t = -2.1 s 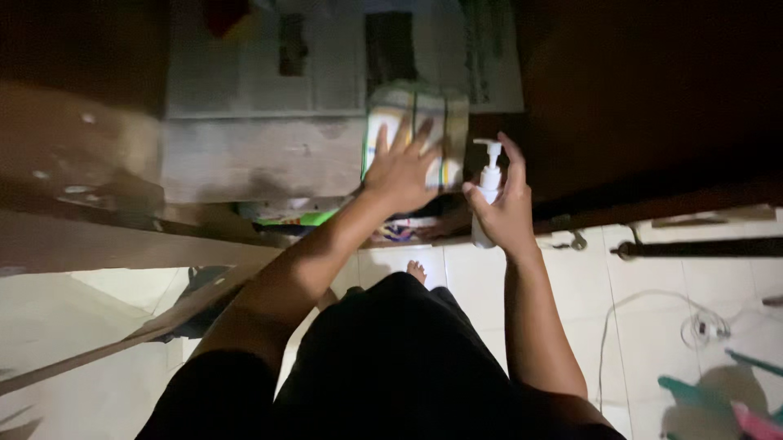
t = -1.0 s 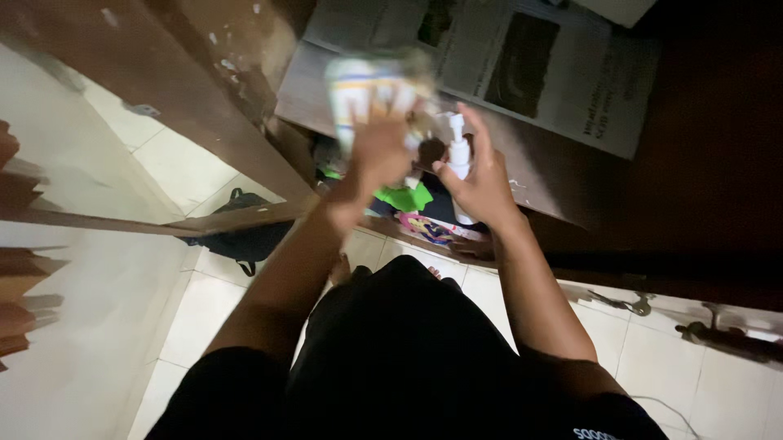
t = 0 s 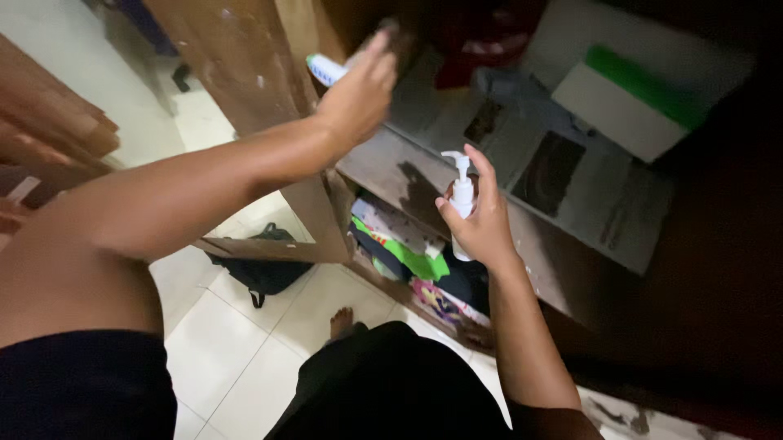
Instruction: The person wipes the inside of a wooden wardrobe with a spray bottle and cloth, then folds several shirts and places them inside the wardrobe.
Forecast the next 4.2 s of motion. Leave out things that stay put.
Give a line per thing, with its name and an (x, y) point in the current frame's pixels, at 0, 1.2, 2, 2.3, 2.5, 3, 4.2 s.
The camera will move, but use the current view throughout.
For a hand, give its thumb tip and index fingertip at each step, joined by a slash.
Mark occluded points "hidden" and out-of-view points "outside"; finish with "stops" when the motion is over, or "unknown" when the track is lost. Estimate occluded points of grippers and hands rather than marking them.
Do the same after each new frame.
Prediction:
white checkered cloth: (349, 64) (396, 302) outside outside (340, 61) (347, 36) outside
white pump spray bottle: (462, 205) (385, 242) (292, 150) (224, 136) (238, 113) (266, 132) (323, 115)
left hand: (373, 111)/(374, 80) (412, 260)/(385, 220) (303, 172)/(292, 117) (271, 150)/(200, 79) (278, 125)/(205, 57) (304, 128)/(232, 75) (345, 108)/(314, 64)
right hand: (440, 200)/(469, 146) (392, 252)/(393, 215) (374, 36)/(378, 0) (301, 65)/(308, 8) (322, 109)/(318, 73) (335, 100)/(323, 66) (366, 22)/(370, 2)

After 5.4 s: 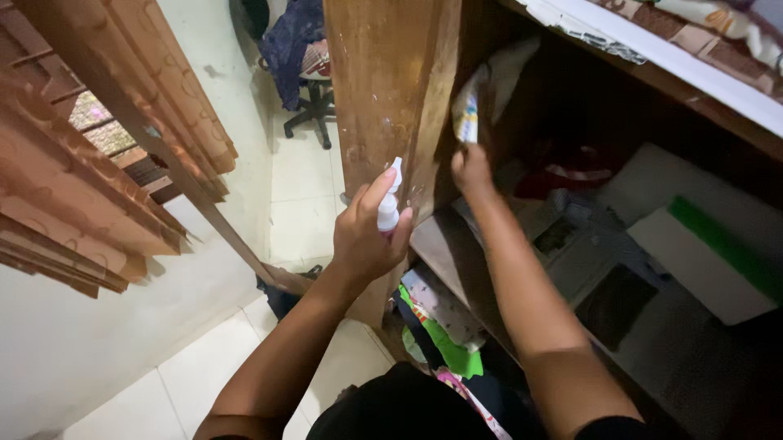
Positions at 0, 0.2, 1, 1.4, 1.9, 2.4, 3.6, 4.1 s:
white checkered cloth: (487, 92) (445, 183) (453, 266) (508, 324) (513, 328) outside (459, 262) (596, 421)
white pump spray bottle: (389, 208) (394, 227) (414, 281) (405, 263) (452, 298) (485, 324) (413, 246) (451, 275)
left hand: (410, 209)/(388, 169) (408, 230)/(393, 190) (429, 287)/(422, 244) (416, 273)/(415, 234) (462, 313)/(474, 274) (497, 335)/(506, 297) (421, 260)/(434, 224) (458, 289)/(479, 253)
right hand: (457, 151)/(454, 130) (431, 217)/(433, 185) (422, 264)/(437, 229) (481, 301)/(509, 280) (483, 311)/(515, 291) (603, 402)/(653, 402) (421, 265)/(441, 232) (569, 380)/(617, 383)

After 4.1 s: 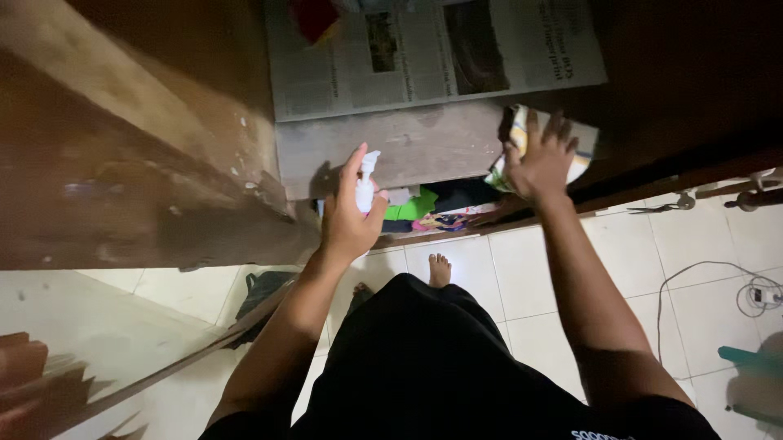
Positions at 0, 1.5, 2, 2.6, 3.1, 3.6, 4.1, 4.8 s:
white checkered cloth: (544, 149) outside outside outside outside outside outside outside
white pump spray bottle: (365, 191) outside outside outside outside outside outside outside
left hand: (383, 193)/(361, 145) outside outside outside outside outside outside outside
right hand: (506, 144)/(532, 107) outside outside outside outside outside outside outside

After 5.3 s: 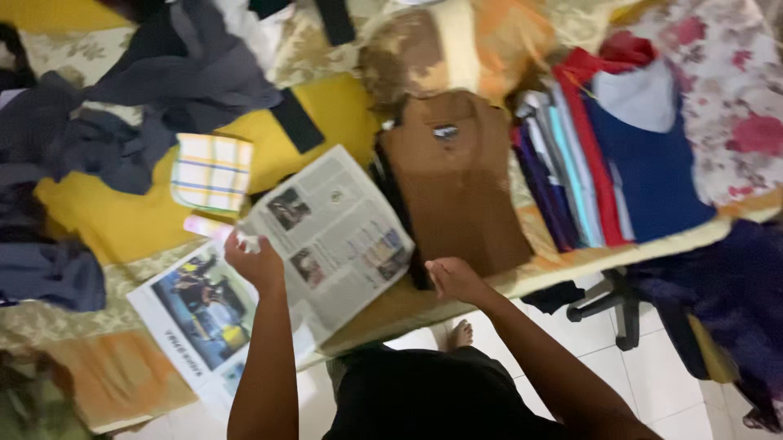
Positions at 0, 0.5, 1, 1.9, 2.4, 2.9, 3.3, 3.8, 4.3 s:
folded navy shirt with gray V-neck: (642, 149) (642, 149) (642, 149) (667, 145) (646, 161) (636, 161) (710, 156) outside outside
left hand: (262, 238)/(233, 232) (558, 277)/(558, 272) (614, 236)/(598, 219) (654, 229)/(638, 208) (663, 202)/(652, 177) (649, 156)/(638, 125) (709, 173)/(707, 125) outside outside
right hand: (428, 264)/(435, 282) (614, 301)/(609, 314) (710, 232)/(716, 217) (742, 206)/(724, 178) (708, 175)/(684, 157) (688, 141)/(677, 112) (776, 158)/outside outside outside

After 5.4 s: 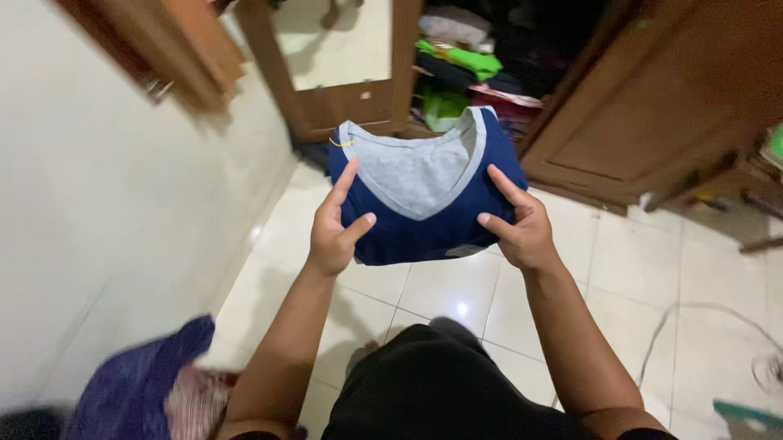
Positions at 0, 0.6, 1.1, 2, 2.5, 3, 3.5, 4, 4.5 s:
folded navy shirt with gray V-neck: (422, 189) (496, 28) outside outside outside outside outside outside outside
left hand: (373, 218)/(356, 162) (457, 28)/outside outside outside outside outside outside outside outside
right hand: (479, 217)/(487, 166) (561, 20)/outside outside outside outside outside outside outside outside

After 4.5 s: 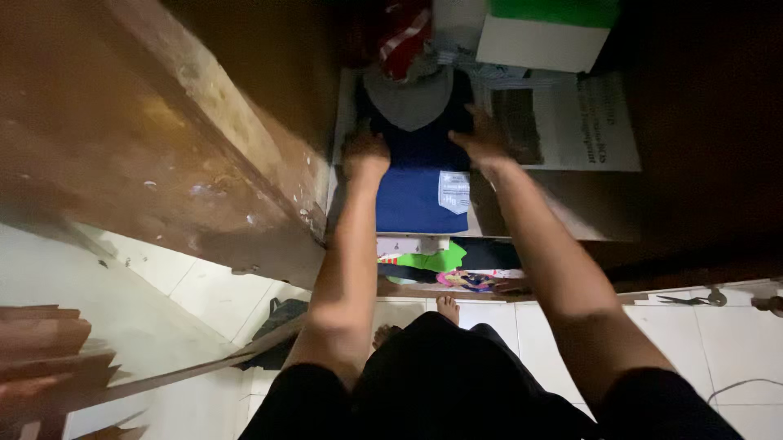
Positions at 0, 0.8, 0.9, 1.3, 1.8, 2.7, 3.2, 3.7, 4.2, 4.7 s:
left hand: (378, 134)/(367, 116) (371, 174)/(361, 150) (371, 178)/(359, 155) (377, 185)/(367, 164) (394, 209)/(388, 181) (416, 251)/(405, 212) (518, 389)/(523, 352) outside outside outside
right hand: (454, 138)/(472, 110) (452, 170)/(459, 123) (451, 190)/(455, 149) (453, 198)/(460, 162) (446, 204)/(459, 172) (471, 233)/(494, 201) (563, 439)/(580, 416) outside outside outside

